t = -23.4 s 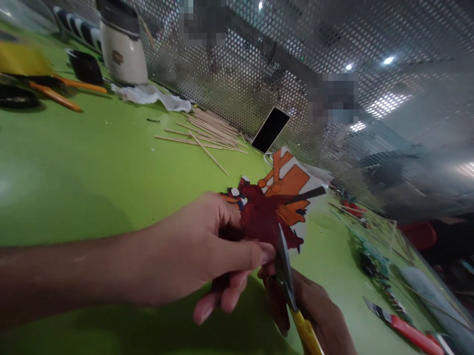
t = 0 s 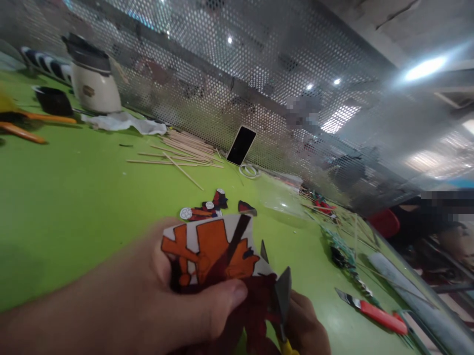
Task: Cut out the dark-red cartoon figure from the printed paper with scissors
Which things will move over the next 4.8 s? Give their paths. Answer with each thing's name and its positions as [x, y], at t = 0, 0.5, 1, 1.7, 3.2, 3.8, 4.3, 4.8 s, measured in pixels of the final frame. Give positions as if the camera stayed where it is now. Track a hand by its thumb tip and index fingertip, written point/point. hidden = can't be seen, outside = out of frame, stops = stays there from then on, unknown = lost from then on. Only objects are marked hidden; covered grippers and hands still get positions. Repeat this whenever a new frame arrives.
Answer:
printed paper with dark-red and orange cartoon figures: [226, 271] [222, 265] [219, 260] [196, 221] [209, 208] [216, 219] stops
yellow-handled scissors: [282, 325] [280, 327] [274, 318] [261, 293] [259, 290] [265, 296] [266, 300] [265, 306]
right hand: [245, 343]/[239, 284] outside/[229, 287] [237, 339]/[233, 278] [246, 310]/[235, 280] [241, 329]/[242, 271] [255, 344]/[246, 269] outside/[240, 275] outside/[232, 275]

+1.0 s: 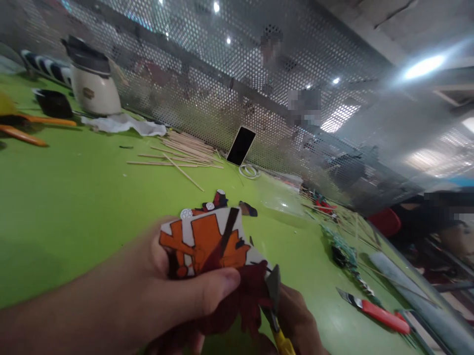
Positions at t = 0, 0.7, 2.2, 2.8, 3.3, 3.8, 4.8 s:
printed paper with dark-red and orange cartoon figures: [221, 261] [197, 222] [209, 209] [217, 221] stops
yellow-handled scissors: [276, 319] [262, 294] [261, 291] [266, 297] [268, 301] [266, 307] [276, 312]
left hand: [235, 278]/[208, 313] [222, 229]/[228, 231] [235, 241]/[229, 216] [235, 256]/[232, 231] [238, 256]/[235, 235] [240, 268]/[239, 246] [238, 273]/[224, 262]
right hand: [239, 340]/[234, 279] [248, 310]/[237, 281] [243, 330]/[243, 272] [257, 345]/[247, 269] outside/[242, 275] outside/[233, 276] outside/[246, 290]

